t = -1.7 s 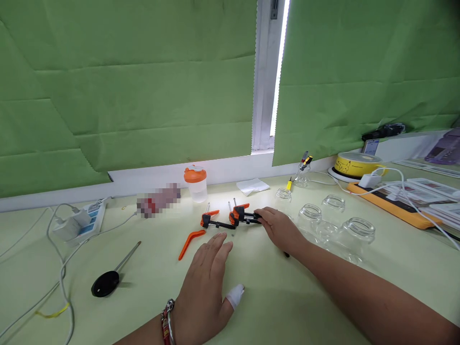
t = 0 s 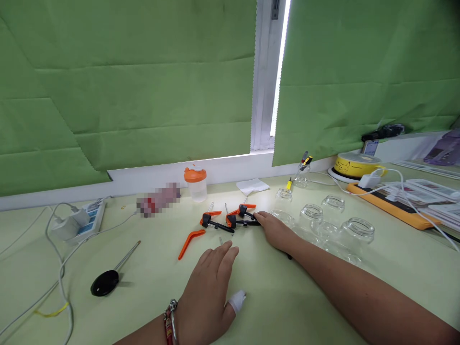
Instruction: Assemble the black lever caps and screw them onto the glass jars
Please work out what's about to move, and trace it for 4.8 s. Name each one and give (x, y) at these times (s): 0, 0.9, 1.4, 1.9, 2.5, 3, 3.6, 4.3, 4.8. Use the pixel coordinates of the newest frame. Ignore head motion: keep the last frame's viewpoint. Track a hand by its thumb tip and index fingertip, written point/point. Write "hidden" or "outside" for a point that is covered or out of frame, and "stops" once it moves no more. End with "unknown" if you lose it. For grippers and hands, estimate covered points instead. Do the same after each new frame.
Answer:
black round cap with metal tube: (105, 283) (105, 283) (105, 283) (111, 280) (118, 278) (154, 261) (172, 266) (193, 280) (198, 272)
orange bent lever: (188, 240) (188, 240) (188, 240) (188, 240) (188, 240) (188, 240) (192, 236) (214, 249) (216, 248)
small metal rod: (221, 241) (221, 241) (221, 241) (221, 241) (221, 241) (221, 241) (221, 241) (231, 244) hidden
black L-shaped handle: (289, 256) (289, 256) (289, 256) (289, 256) (281, 247) (281, 246) stops
left hand: (232, 292)/(240, 251) (200, 256)/(204, 236) (126, 248)/(119, 249) unknown
right hand: (266, 227)/(251, 217) (266, 227)/(252, 215) (269, 215)/(257, 204) (278, 236)/(281, 238) (278, 244)/(279, 245) (278, 242)/(279, 244) (259, 255)/(246, 250) (246, 269)/(236, 269) (252, 269)/(248, 274)

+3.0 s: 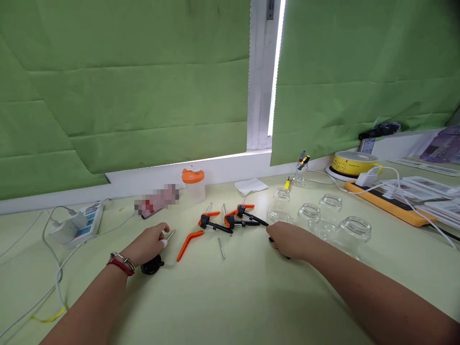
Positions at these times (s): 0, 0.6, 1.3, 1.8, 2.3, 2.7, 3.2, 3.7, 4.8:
black round cap with metal tube: (151, 265) (169, 270) (190, 283) (195, 275) (194, 272) (193, 261) (193, 249) (205, 247) (210, 251)
orange bent lever: (187, 241) (190, 238) (212, 251) (214, 250) (214, 249) (223, 250) (244, 246) stops
small metal rod: (221, 248) (221, 248) (229, 245) hidden hidden hidden (253, 257) stops
left hand: (164, 243)/(170, 235) (188, 250)/(197, 232) (209, 248)/(211, 239) (205, 279)/(195, 278) (202, 279)/(195, 275) (199, 267)/(198, 264) (196, 254)/(199, 254) (208, 255)/(213, 245) (218, 260)/(218, 250)
right hand: (276, 243)/(278, 244) (258, 256)/(244, 251) (244, 270)/(235, 271) (250, 270)/(246, 275) (239, 264)/(225, 254) (239, 257)/(229, 251) (249, 235)/(250, 235) (245, 238)/(247, 237) (241, 244)/(236, 239)

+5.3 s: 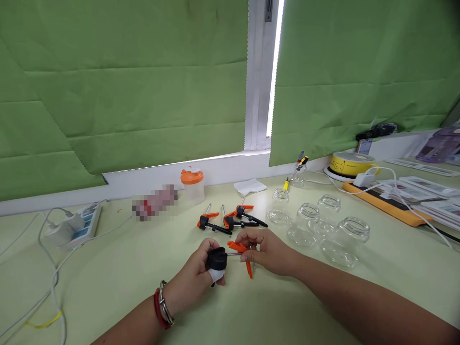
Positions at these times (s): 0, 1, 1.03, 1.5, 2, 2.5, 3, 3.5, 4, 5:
black round cap with metal tube: (216, 260) (220, 263) (220, 263) (220, 264) (220, 265) (222, 267) (223, 270) (225, 271) (224, 272) (226, 275)
orange bent lever: (244, 252) (240, 257) (240, 257) (240, 257) (238, 259) (238, 261) (237, 262) (235, 265) (234, 265) (233, 267)
left hand: (224, 269)/(220, 257) (231, 274)/(224, 259) (231, 274)/(224, 260) (231, 273)/(225, 260) (232, 277)/(228, 259) (229, 288)/(231, 259) (231, 292)/(234, 261) (234, 294)/(240, 263) (236, 294)/(240, 263) (239, 297)/(240, 255)
right hand: (240, 259)/(237, 248) (238, 270)/(232, 259) (238, 270)/(232, 259) (237, 268)/(231, 258) (236, 269)/(233, 261) (235, 273)/(232, 262) (235, 277)/(231, 264) (235, 281)/(229, 268) (235, 284)/(228, 267) (234, 291)/(231, 272)

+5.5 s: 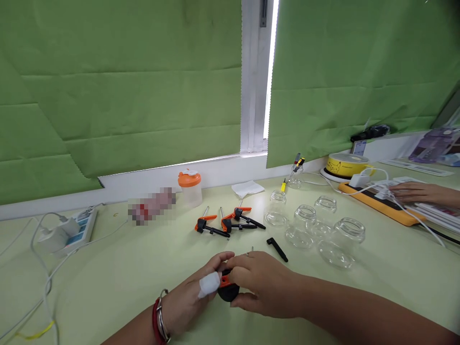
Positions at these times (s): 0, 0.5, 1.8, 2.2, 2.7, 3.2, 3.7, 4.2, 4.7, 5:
black round cap with metal tube: (229, 289) (227, 289) (222, 287) (213, 265) (210, 261) (210, 261) (211, 261) (211, 262) (212, 264) (215, 268)
orange bent lever: (226, 281) (229, 276) hidden (221, 252) (218, 248) (218, 247) (218, 248) (218, 248) (219, 250) (221, 254)
left hand: (223, 277)/(238, 255) (231, 277)/(246, 265) (221, 273)/(234, 257) (213, 251)/(224, 249) (207, 245)/(220, 247) (207, 244)/(219, 246) (207, 245)/(219, 247) (207, 244)/(219, 246) (208, 246)/(222, 248) (211, 249)/(226, 252)
right hand: (234, 307)/(232, 288) (234, 300)/(234, 288) (235, 288)/(226, 284) (245, 244)/(236, 236) (253, 263)/(258, 269) (250, 272)/(254, 278) (244, 280)/(248, 285) (242, 283)/(244, 288) (239, 289)/(235, 293) (239, 281)/(228, 287)

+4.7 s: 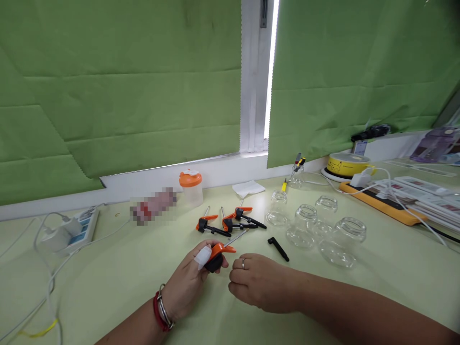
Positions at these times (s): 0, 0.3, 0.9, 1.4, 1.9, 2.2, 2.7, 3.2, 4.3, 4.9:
black round cap with metal tube: (214, 263) (217, 267) (228, 284) (230, 287) (230, 289) (230, 290) (230, 291) (229, 291) (228, 277) (224, 281)
orange bent lever: (221, 249) (223, 253) (236, 270) (238, 273) (233, 278) (231, 281) (226, 283) (226, 282) hidden (217, 278)
small metal rod: hidden hidden (231, 263) (230, 269) (229, 273) (228, 275) hidden hidden hidden (234, 298)
left hand: (210, 244)/(223, 247) (213, 247)/(227, 251) (223, 260)/(242, 265) (225, 261)/(244, 270) (226, 263)/(243, 281) (227, 265)/(243, 285) (227, 264)/(241, 291) (227, 265)/(241, 290) (226, 264)/(235, 254) (239, 292)/(238, 269)
right hand: (240, 288)/(237, 291) (241, 279)/(230, 286) (242, 257)/(239, 260) (241, 263)/(239, 265) (240, 269)/(236, 272) (238, 272)/(235, 279) (236, 278)/(230, 287) (237, 279)/(229, 287) (232, 278)/(224, 272) (236, 277)/(221, 277)

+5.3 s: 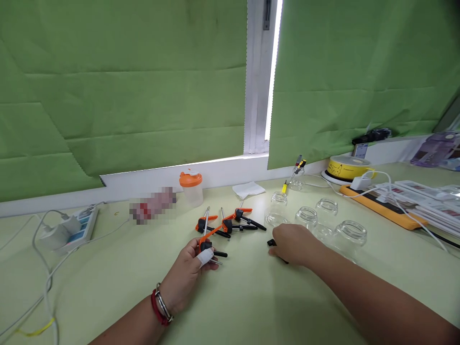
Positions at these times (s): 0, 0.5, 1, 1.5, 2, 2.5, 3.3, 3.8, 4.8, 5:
black round cap with metal tube: (206, 248) (211, 252) (212, 253) (210, 252) (208, 255) (206, 255) (207, 255) (209, 254) (216, 247) (216, 250)
small metal rod: (216, 262) (221, 270) (222, 272) (221, 270) (222, 266) (219, 265) (219, 263) (219, 265) hidden hidden
black L-shaped handle: (277, 247) (249, 264) (243, 264) (243, 264) (241, 261) (238, 265) (238, 264) (237, 264) (236, 285) (236, 286)
left hand: (215, 247)/(214, 246) (220, 255)/(219, 253) (223, 257)/(220, 255) (219, 252)/(218, 252) (224, 265)/(218, 250) (224, 263)/(217, 246) (224, 263)/(218, 247) (223, 271)/(208, 231) (238, 303)/(214, 231) (240, 311)/(217, 233)
right hand: (272, 247)/(281, 248) (251, 268)/(252, 268) (244, 268)/(246, 267) (243, 268)/(246, 267) (241, 266)/(243, 265) (237, 270)/(232, 270) (236, 269)/(228, 270) (234, 269)/(222, 269) (231, 278)/(220, 283) (230, 277)/(221, 287)

